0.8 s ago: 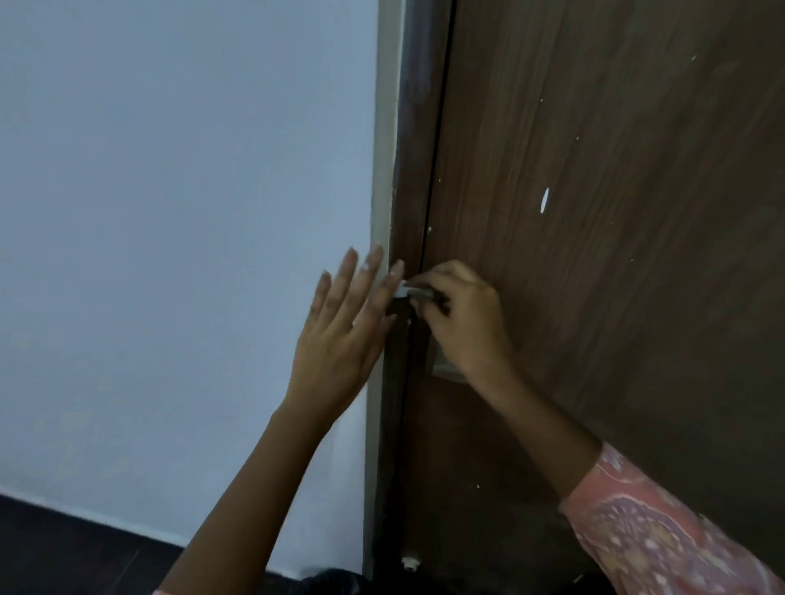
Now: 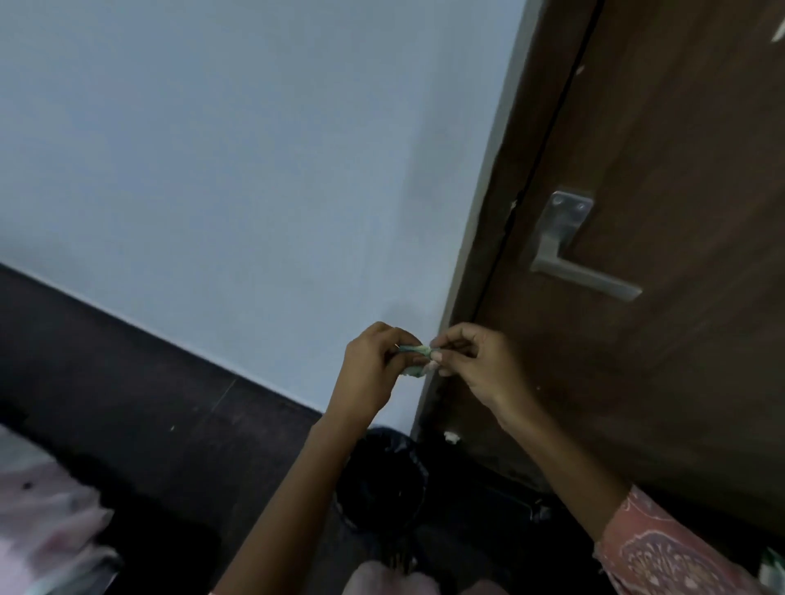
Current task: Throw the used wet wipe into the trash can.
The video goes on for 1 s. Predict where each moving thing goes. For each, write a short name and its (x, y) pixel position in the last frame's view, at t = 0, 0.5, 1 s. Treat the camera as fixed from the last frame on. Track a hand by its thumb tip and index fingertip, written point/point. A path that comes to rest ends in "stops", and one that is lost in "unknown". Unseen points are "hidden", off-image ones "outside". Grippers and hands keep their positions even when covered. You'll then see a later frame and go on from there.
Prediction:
crumpled white-green wet wipe: (417, 359) (383, 441) (365, 462)
left hand: (407, 351)/(415, 347) (376, 433)/(372, 430) (354, 453)/(360, 438)
right hand: (434, 355)/(432, 349) (397, 425)/(388, 425) (418, 442)/(412, 443)

